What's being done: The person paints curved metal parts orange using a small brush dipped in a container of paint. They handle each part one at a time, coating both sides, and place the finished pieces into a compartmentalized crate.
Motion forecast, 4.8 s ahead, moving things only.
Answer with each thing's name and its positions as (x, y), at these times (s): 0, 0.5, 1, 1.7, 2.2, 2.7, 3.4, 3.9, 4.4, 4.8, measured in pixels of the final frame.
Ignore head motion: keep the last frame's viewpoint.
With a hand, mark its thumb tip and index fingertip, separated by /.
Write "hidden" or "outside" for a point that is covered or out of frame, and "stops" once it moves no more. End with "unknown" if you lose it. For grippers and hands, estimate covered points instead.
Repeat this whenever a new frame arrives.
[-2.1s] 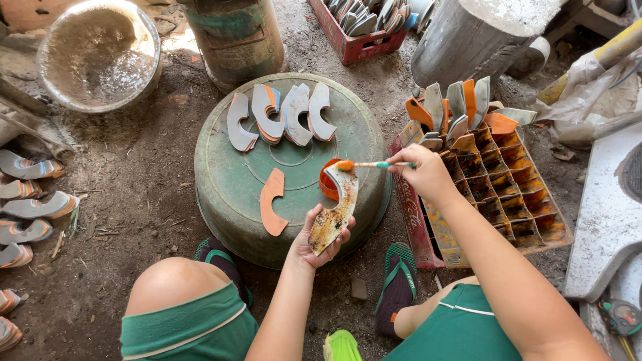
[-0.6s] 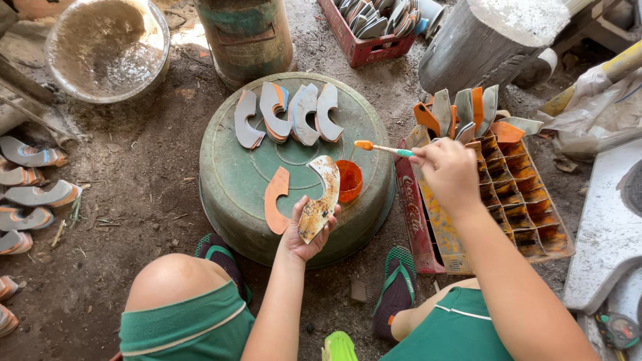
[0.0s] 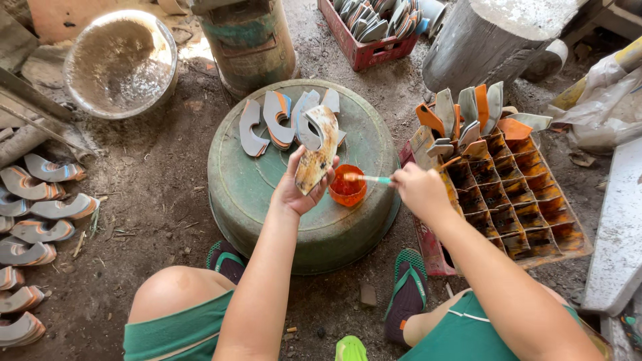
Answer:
curved grey part with stained face: (321, 150) (313, 174) (314, 176) (327, 184) (339, 192) (339, 193) (328, 186) (329, 186) (333, 187) (311, 174)
green and white toothbrush: (371, 178) (374, 167) (373, 170) (376, 156) (380, 149) (380, 165) (385, 155) (377, 154) (379, 149) (372, 157)
left hand: (300, 147)/(330, 151) (292, 171)/(323, 174) (294, 170)/(324, 173) (307, 176)/(330, 184) (319, 180)/(342, 191) (321, 180)/(342, 189) (308, 175)/(335, 186) (308, 175)/(335, 187) (311, 175)/(337, 188) (297, 172)/(313, 176)
right hand: (388, 180)/(394, 178) (391, 176)/(394, 175) (394, 173)/(399, 171) (401, 159)/(400, 154) (408, 150)/(406, 146) (408, 160)/(404, 155) (406, 159)/(404, 156) (401, 157)/(400, 151) (402, 151)/(400, 145) (393, 162)/(392, 159)

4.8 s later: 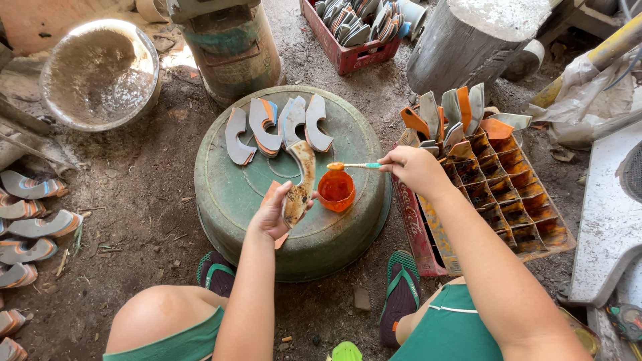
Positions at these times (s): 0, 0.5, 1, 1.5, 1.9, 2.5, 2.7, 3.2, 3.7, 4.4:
curved grey part with stained face: (302, 183) (311, 146) (457, 102) (500, 142) (490, 147) (491, 150) (492, 148) (499, 146) (501, 138) (490, 125)
green and white toothbrush: (360, 165) (343, 185) (375, 185) stops
left hand: (289, 182)/(304, 185) (311, 180)/(284, 152) (430, 101)/(444, 80) (484, 130)/(498, 125) (481, 135)/(491, 133) (477, 135)/(501, 128) (470, 142)/(504, 124) (487, 145)/(501, 122) (481, 143)/(507, 121) (500, 111)/(502, 108)
right hand: (382, 169)/(381, 166) (350, 182)/(350, 180) (446, 179)/(446, 158) (543, 175)/(543, 174) (536, 166)/(537, 163) (537, 161)/(537, 161) (534, 161)/(534, 161) (539, 164)/(538, 164) (504, 144)/(511, 141) (495, 134)/(507, 133)

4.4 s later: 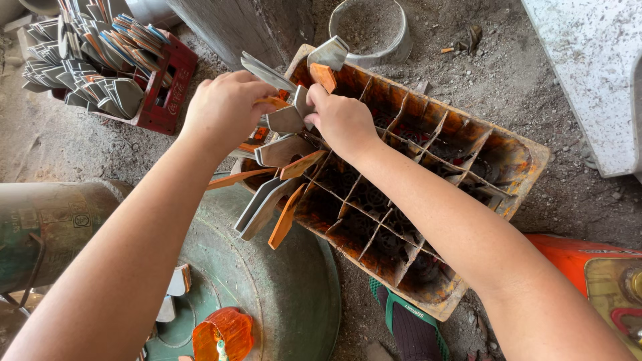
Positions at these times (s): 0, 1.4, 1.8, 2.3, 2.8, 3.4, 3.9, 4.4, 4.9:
curved grey part with stained face: (288, 117) (284, 121) (285, 120) (295, 124) (302, 120) (294, 118) (291, 116) (290, 115) (274, 119)
left hand: (271, 104)/(273, 93) (271, 123)/(261, 108) (276, 123)/(267, 107) (280, 119)/(273, 116) (284, 117)/(280, 113) (272, 119)/(265, 112) (267, 118)/(263, 113) (266, 114)/(264, 110) (261, 112)/(257, 110)
right hand: (304, 118)/(314, 104) (283, 135)/(280, 102) (283, 136)/(282, 103) (290, 140)/(284, 111) (294, 136)/(292, 107) (305, 114)/(308, 95) (308, 111)/(309, 100) (310, 112)/(311, 104) (267, 119)/(270, 111)

